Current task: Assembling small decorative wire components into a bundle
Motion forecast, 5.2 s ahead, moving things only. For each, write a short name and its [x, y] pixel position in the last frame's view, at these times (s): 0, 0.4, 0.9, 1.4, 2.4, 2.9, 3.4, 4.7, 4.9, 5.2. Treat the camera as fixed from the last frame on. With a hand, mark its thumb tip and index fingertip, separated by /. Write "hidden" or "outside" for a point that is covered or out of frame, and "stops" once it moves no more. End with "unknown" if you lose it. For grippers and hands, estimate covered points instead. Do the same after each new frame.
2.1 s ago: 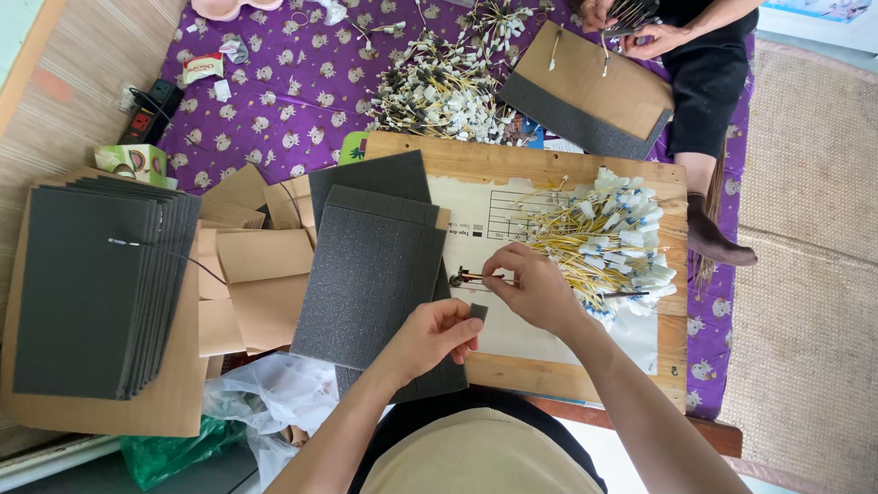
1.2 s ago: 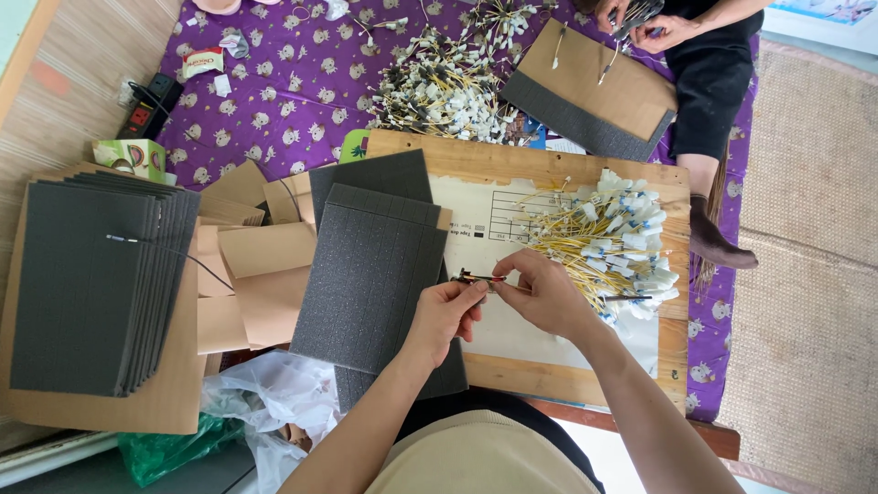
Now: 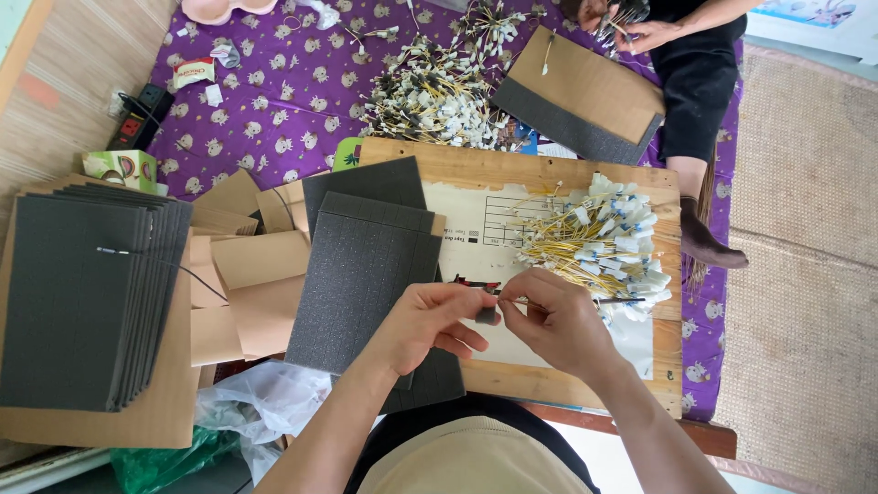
yellow wire with white connectors: [499, 306] [492, 307] [496, 315] [519, 344] [499, 325] hidden hidden [497, 329] stops
yellow wire with white connectors: hidden hidden hidden hidden [542, 316] [541, 309] [524, 303] [482, 287] stops
small dark gray foam strip: [487, 313] [483, 300] [487, 313] [488, 338] hidden hidden hidden [473, 332] stops
left hand: [478, 297]/[495, 295] [479, 304]/[479, 271] [488, 339]/[485, 269] [498, 345]/[513, 307] [478, 326]/[485, 314] [530, 300]/[538, 285] [530, 305]/[537, 297] [430, 270]/[439, 256] [419, 274]/[432, 236] [419, 274]/[425, 252]
right hand: [507, 303]/[506, 306] [504, 313]/[496, 313] [506, 320]/[502, 326] [507, 342]/[502, 345] unknown

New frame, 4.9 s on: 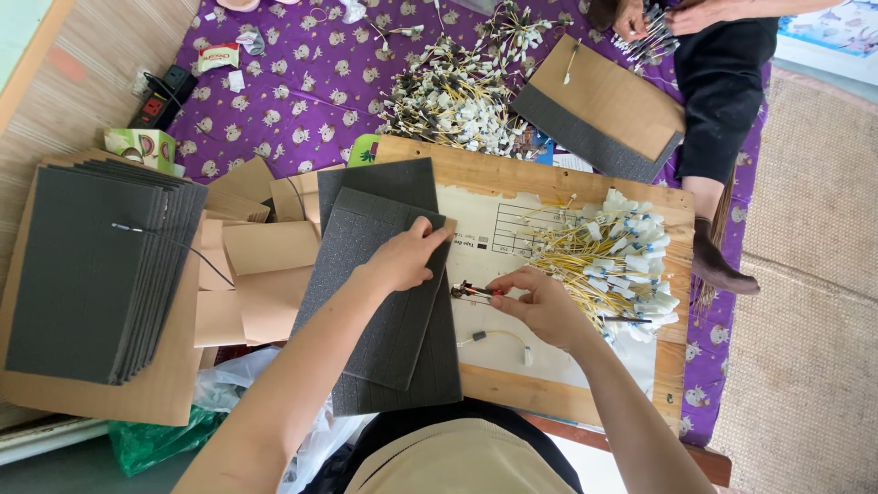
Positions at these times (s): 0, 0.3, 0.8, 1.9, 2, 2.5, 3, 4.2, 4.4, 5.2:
yellow wire with white connectors: [490, 292] [490, 294] [488, 294] [491, 298] [491, 297] [489, 297] [492, 297] [492, 299] [498, 308] [501, 326]
small dark gray foam strip: [443, 236] [443, 242] [425, 258] [511, 339] [513, 339] [481, 310] [481, 304] [482, 297] [487, 297] [487, 317]
left hand: [428, 274]/[444, 237] [427, 274]/[436, 253] [432, 266]/[425, 252] [519, 338]/[511, 332] [519, 340]/[508, 337] [483, 312]/[476, 320] [482, 307]/[477, 317] [476, 306]/[486, 342] [461, 287]/[491, 312] [492, 324]/[491, 287]
right hand: [492, 305]/[487, 293] [494, 303]/[489, 293] [496, 305]/[490, 292] [498, 307]/[493, 294] [498, 307]/[493, 293] [496, 306]/[487, 295] [497, 307]/[488, 298] [497, 300]/[495, 298] [507, 312]/[500, 311] [514, 331]/[503, 331]

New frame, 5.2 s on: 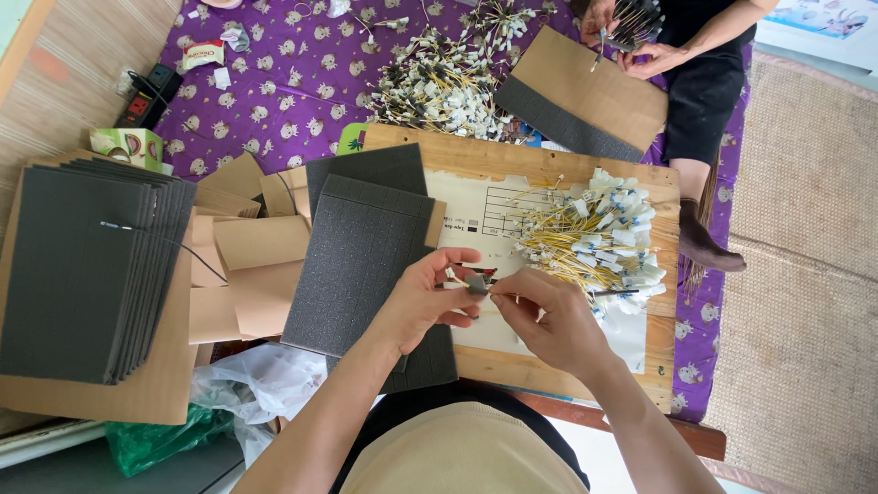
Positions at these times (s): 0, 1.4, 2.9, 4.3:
yellow wire with white connectors: [490, 290] [506, 327] [497, 332] [497, 332]
small bunch of yellow wires: hidden hidden [550, 233] [501, 261]
small dark gray foam strip: [476, 283] [489, 313] [483, 309] [483, 309]
left hand: [482, 292]/[481, 259] [485, 313]/[495, 302] [421, 227]/[436, 202] [420, 230]/[412, 204]
right hand: [503, 296]/[492, 296] [572, 250]/[560, 241] [534, 235]/[524, 243] [482, 272]/[485, 258]

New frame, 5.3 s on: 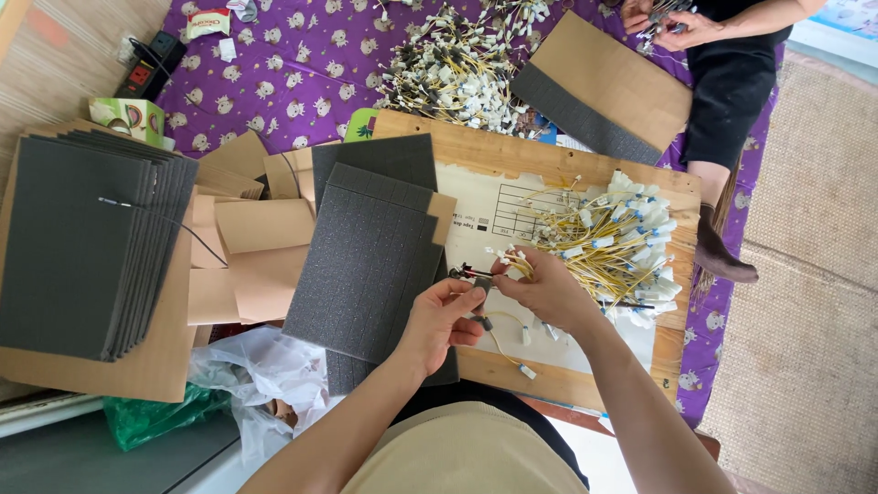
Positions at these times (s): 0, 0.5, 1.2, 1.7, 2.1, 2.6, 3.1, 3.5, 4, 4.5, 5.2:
yellow wire with white connectors: [490, 276] [491, 277] [491, 280] [500, 277] [499, 278] [497, 276] [503, 287] [486, 310] [485, 344] stops
yellow wire with white connectors: hidden hidden hidden hidden hidden hidden hidden hidden [496, 275] [485, 259] [471, 272]
small bunch of yellow wires: [521, 268] [521, 267] [525, 265] [541, 271] [545, 270] [542, 277] [548, 294] [617, 270] [536, 294] [533, 262] [513, 268]
small dark gray foam strip: [481, 285] [481, 280] [480, 282] [486, 268] [484, 281] [484, 273] [489, 286] [485, 298] [482, 310] stops
left hand: [482, 293]/[478, 293] [485, 280]/[478, 288] [481, 288]/[490, 320] [459, 249]/[495, 263] [488, 297]/[477, 237] [454, 255]/[468, 227] [497, 304]/[501, 250] [488, 306]/[491, 295] [499, 285]/[498, 262] [466, 257]/[469, 253] [436, 263]/[440, 257]
right hand: [498, 283]/[495, 273] [497, 282]/[495, 273] [499, 277]/[499, 269] [501, 287]/[506, 276] [502, 283]/[505, 275] [500, 294]/[502, 284] [507, 294]/[503, 288] [603, 231]/[575, 222] [510, 289]/[488, 294] [504, 251]/[499, 259] [492, 281]/[498, 278]

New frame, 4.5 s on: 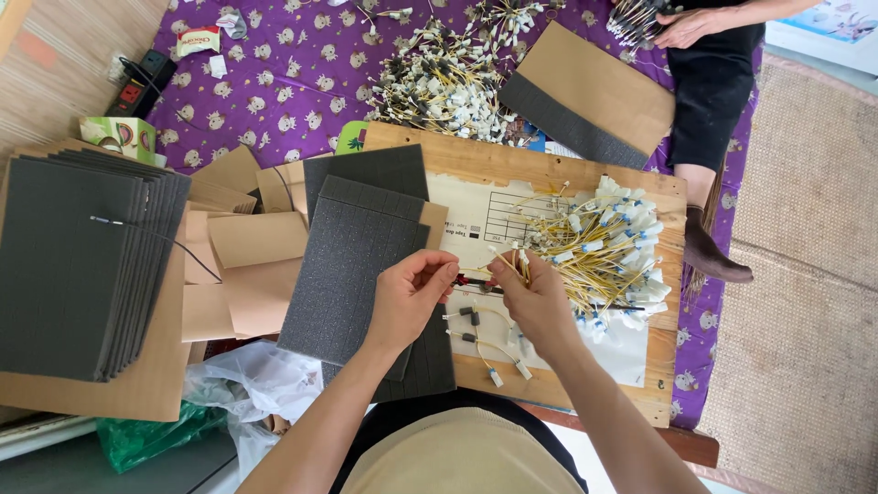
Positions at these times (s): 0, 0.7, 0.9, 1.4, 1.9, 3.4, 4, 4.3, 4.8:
yellow wire with white connectors: [473, 270] [461, 283] [468, 285] [471, 283] [470, 284] [475, 282] stops
small bunch of yellow wires: [521, 272] [502, 278] [508, 279] stops
small dark gray foam strip: hidden [419, 241] [419, 241] [414, 240] [419, 275] [471, 296] [471, 291] stops
left hand: [455, 269]/[457, 264] [425, 275]/[430, 269] [411, 267]/[421, 237] [414, 265]/[407, 238] [421, 284]/[420, 271] [471, 301]/[469, 304] [471, 298]/[468, 303] [473, 293]/[466, 304] [481, 278]/[471, 301]
right hand: [492, 262]/[488, 270] [482, 291]/[488, 288] [483, 292]/[489, 286] [487, 296]/[489, 285] [484, 298]/[483, 283] [483, 292]/[480, 279] [483, 292]/[480, 280] [484, 293]/[482, 282] [483, 300]/[480, 288]

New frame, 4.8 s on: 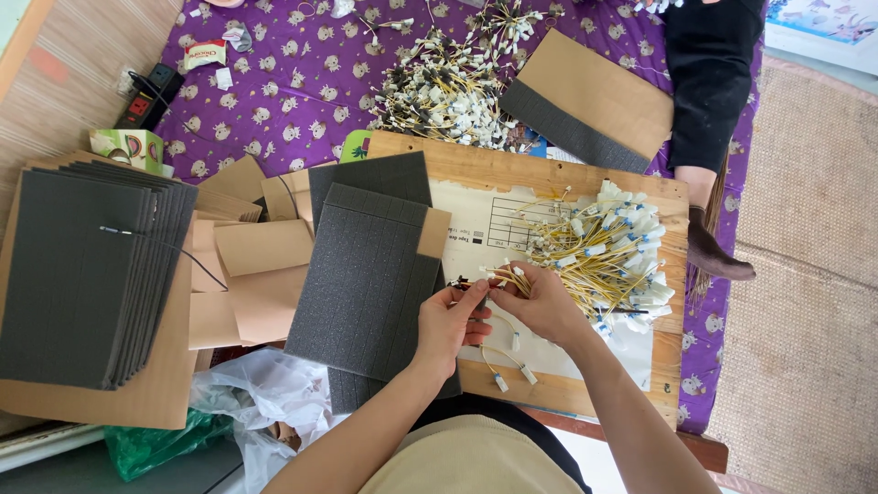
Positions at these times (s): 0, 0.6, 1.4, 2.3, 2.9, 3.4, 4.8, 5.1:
yellow wire with white connectors: [487, 287] [482, 289] [485, 289] [484, 292] [488, 302] [499, 319] stops
small bunch of yellow wires: [517, 280] [511, 284] [524, 282] [523, 288] [525, 304] [592, 282] [514, 283] [506, 283]
small dark gray foam strip: [480, 291] [473, 292] [476, 294] [476, 290] [475, 304] hidden [472, 315] [472, 315]
left hand: [487, 281]/[477, 303] [468, 298]/[492, 320] [474, 296]/[480, 279] [471, 308]/[472, 261] [484, 311]/[493, 294] [481, 327]/[494, 322] [459, 282]/[459, 282] [454, 284]/[457, 285]
right hand: [490, 302]/[487, 290] [490, 292]/[486, 287] [493, 286]/[495, 282] [496, 297]/[495, 292] [490, 310]/[495, 315] [590, 240]/[561, 233] [481, 295]/[486, 288] [484, 296]/[488, 291]

